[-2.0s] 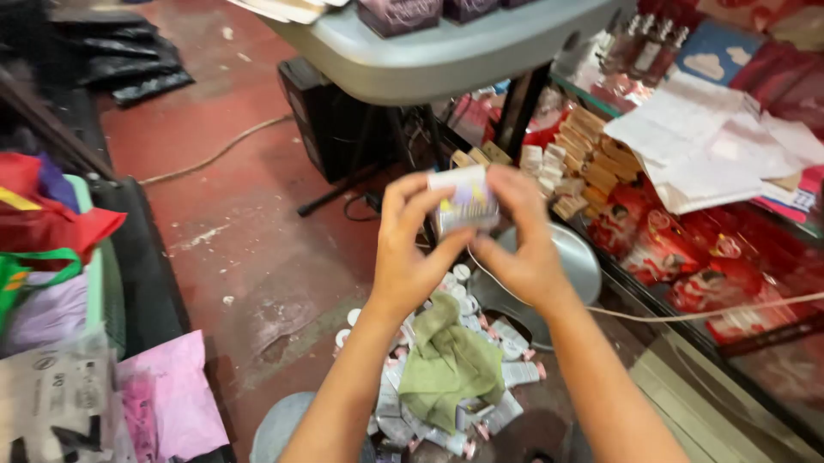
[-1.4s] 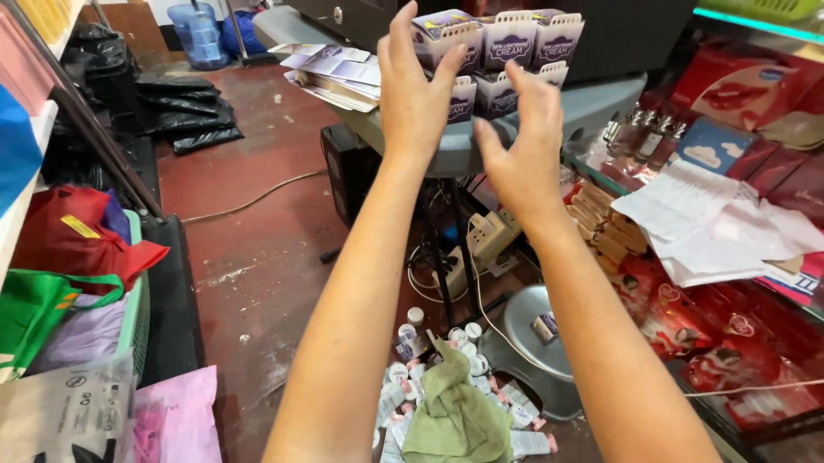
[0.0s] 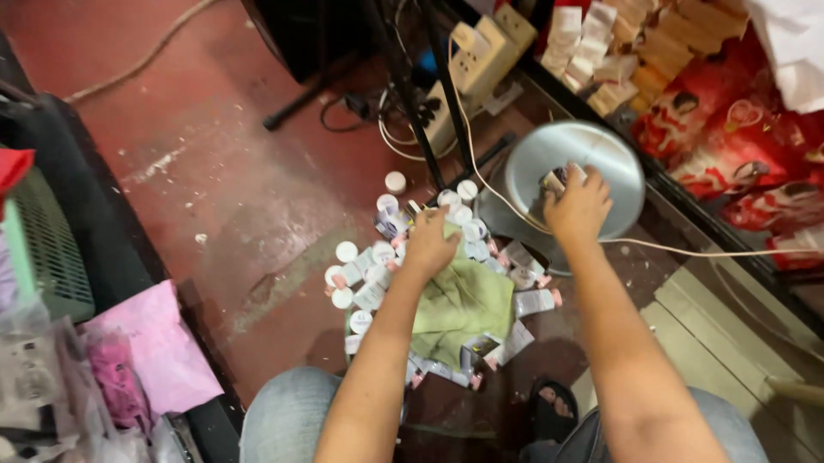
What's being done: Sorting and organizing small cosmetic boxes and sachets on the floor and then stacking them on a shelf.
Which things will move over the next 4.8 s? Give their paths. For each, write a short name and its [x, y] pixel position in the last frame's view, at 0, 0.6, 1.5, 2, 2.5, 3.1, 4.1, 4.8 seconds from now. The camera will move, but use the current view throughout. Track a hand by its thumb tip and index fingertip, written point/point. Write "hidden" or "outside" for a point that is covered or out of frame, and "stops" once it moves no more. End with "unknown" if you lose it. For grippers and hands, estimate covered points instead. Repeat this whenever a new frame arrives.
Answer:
purple and white cream box: [563, 181] [524, 165] hidden hidden hidden hidden hidden hidden
purple and white cream box: [390, 225] [390, 225] [390, 225] [390, 225] hidden hidden [393, 224] [390, 200]
left hand: [459, 235]/[449, 210] [486, 194]/[464, 177] unknown
right hand: [548, 196]/[569, 167] [521, 188]/[532, 147] unknown

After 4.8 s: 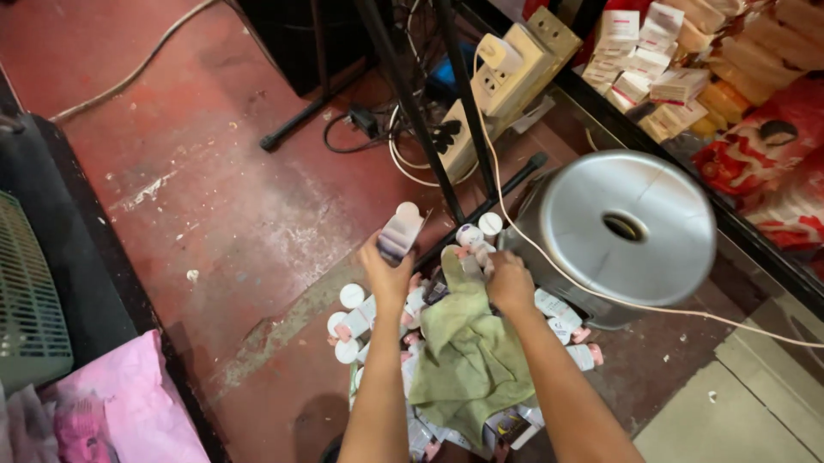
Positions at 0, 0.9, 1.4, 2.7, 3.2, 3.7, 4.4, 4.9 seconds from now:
purple and white cream box: [398, 238] [462, 279] [509, 397] [496, 315] [493, 338] [482, 350] [521, 395] [504, 409]
small white cream jar: [488, 261] [543, 244] [557, 387] hidden hidden hidden hidden hidden
left hand: [415, 253]/[380, 230] [452, 295]/[441, 235] [491, 400]/[492, 300] [470, 279]/[458, 232] [497, 312]/[475, 256] [488, 287]/[421, 237] [487, 288]/[463, 238] [476, 314]/[484, 241]
right hand: [489, 271]/[487, 256] [523, 278]/[544, 206] [566, 440]/[542, 342] [492, 336]/[528, 258] [483, 333]/[502, 294] [479, 345]/[484, 320] [506, 363]/[517, 317] [569, 364]/[519, 339]

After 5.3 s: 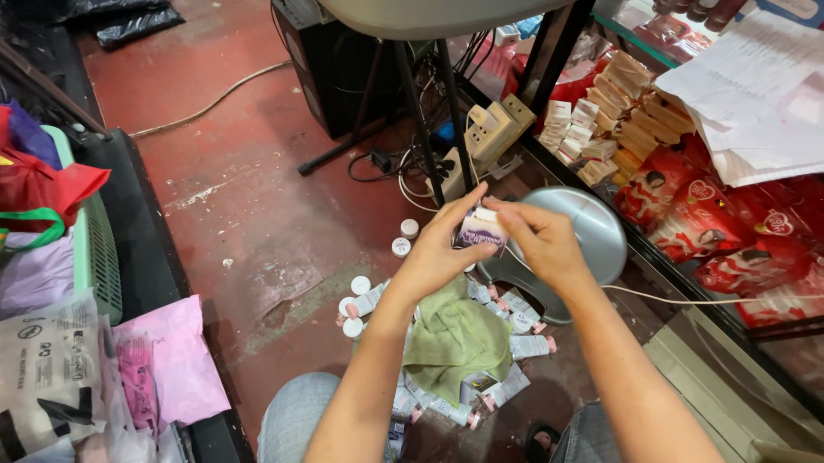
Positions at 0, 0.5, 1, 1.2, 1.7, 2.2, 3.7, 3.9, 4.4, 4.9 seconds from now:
purple and white cream box: [480, 230] [484, 227] [483, 224] [482, 220] [483, 217] [518, 216] [533, 223] stops
left hand: [496, 254]/[484, 186] [497, 250]/[484, 181] [495, 243]/[484, 208] [488, 241]/[480, 214] [461, 202]/[462, 188] [507, 204]/[498, 205] [387, 283]/[386, 273] [388, 313]/[378, 307] [428, 327]/[427, 291] [417, 290]/[410, 265]
right hand: [506, 218]/[493, 211] [514, 218]/[489, 205] [505, 221]/[492, 211] [498, 229]/[495, 220] [490, 235]/[485, 228] [515, 209]/[517, 201] [449, 262]/[447, 256] [428, 282]/[425, 275] [425, 293]/[434, 262] [428, 278]/[426, 255]

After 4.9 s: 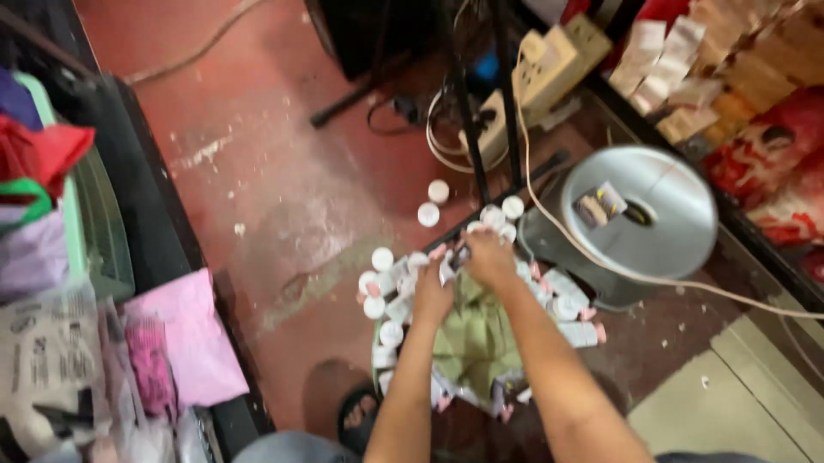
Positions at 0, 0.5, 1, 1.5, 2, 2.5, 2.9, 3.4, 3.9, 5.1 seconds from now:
purple and white cream box: [456, 260] [490, 210] [506, 251] [483, 237] [474, 235] [471, 250] [469, 250] [484, 230] [522, 234] [563, 252]
small white cream jar: hidden hidden hidden hidden hidden hidden hidden [538, 231] [558, 238] hidden
green cloth: [474, 332] [474, 332] [474, 332] [469, 313] [405, 247] stops
left hand: [453, 279]/[444, 249] [446, 246]/[424, 237] [538, 275]/[493, 240] [524, 263]/[476, 231] [517, 253]/[466, 223] [489, 278]/[449, 242] [482, 277]/[448, 239] [496, 265]/[465, 219] [541, 261]/[504, 216] [585, 302]/[570, 222]
right hand: [464, 260]/[463, 233] [511, 200]/[493, 201] [551, 342]/[552, 322] [472, 307]/[473, 310] [471, 291]/[476, 270] [448, 367]/[436, 356] [434, 351]/[429, 344] [527, 253]/[556, 208] [528, 261]/[556, 238] [609, 241]/[576, 226]

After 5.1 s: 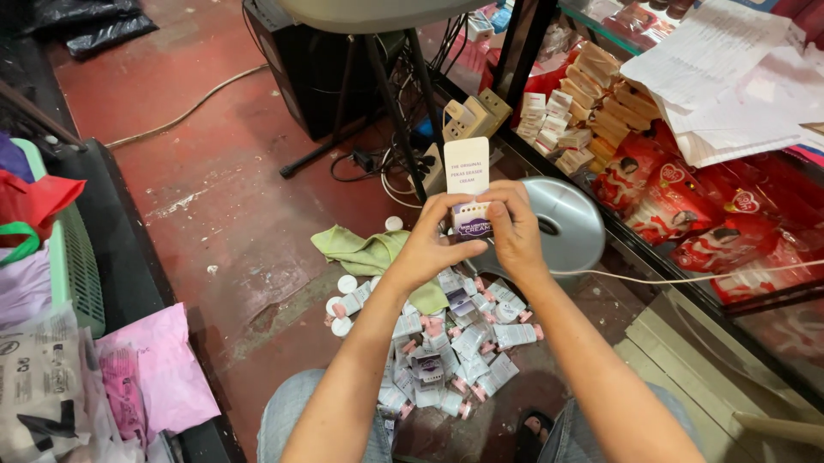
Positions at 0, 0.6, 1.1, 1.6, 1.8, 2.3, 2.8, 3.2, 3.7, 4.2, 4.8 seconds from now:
left hand: [488, 250]/[472, 198] [472, 233]/[465, 210] [476, 237]/[455, 180] [451, 208]/[449, 185] [462, 223]/[460, 195] [465, 229]/[466, 202] [458, 211]/[463, 194] [454, 210]/[470, 200] [453, 208]/[462, 196] [446, 208]/[455, 202] [460, 221]/[451, 192]
right hand: [493, 203]/[477, 201] [501, 198]/[470, 197] [490, 208]/[483, 207] [475, 218]/[466, 192] [485, 211]/[472, 200] [492, 220]/[480, 208] [486, 217]/[478, 213] [489, 211]/[481, 215] [485, 209]/[479, 209] [476, 219]/[476, 218] [463, 233]/[471, 233]

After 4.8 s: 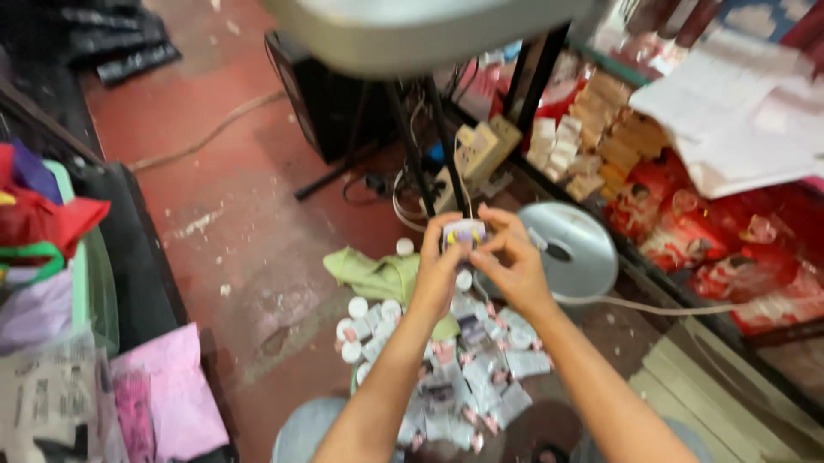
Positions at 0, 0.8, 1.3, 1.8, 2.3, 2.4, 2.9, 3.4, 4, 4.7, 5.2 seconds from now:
purple and white cream box: [463, 237] [479, 249] [474, 248] [475, 253] [513, 241] [532, 242] [542, 264] stops
purple and white cream box: [471, 332] [471, 332] [471, 332] [471, 332] [471, 332] [471, 332] [471, 332] [471, 332] [471, 332] [432, 289] [343, 327]
left hand: [469, 244]/[460, 216] [483, 260]/[475, 219] [487, 259]/[478, 226] [490, 272]/[483, 230] [517, 247]/[487, 218] [517, 253]/[496, 230] [479, 294]/[465, 269] [475, 297]/[466, 273] [441, 352]/[440, 343] [434, 316]/[421, 275] [364, 338]/[327, 325]
right hand: [472, 256]/[481, 256] [484, 276]/[476, 228] [495, 268]/[485, 225] [482, 269]/[480, 231] [522, 252]/[521, 221] [540, 245]/[547, 224] [550, 263]/[562, 258] [537, 267]/[538, 262] [484, 356]/[481, 347] [454, 257]/[451, 258] [370, 369]/[376, 363]

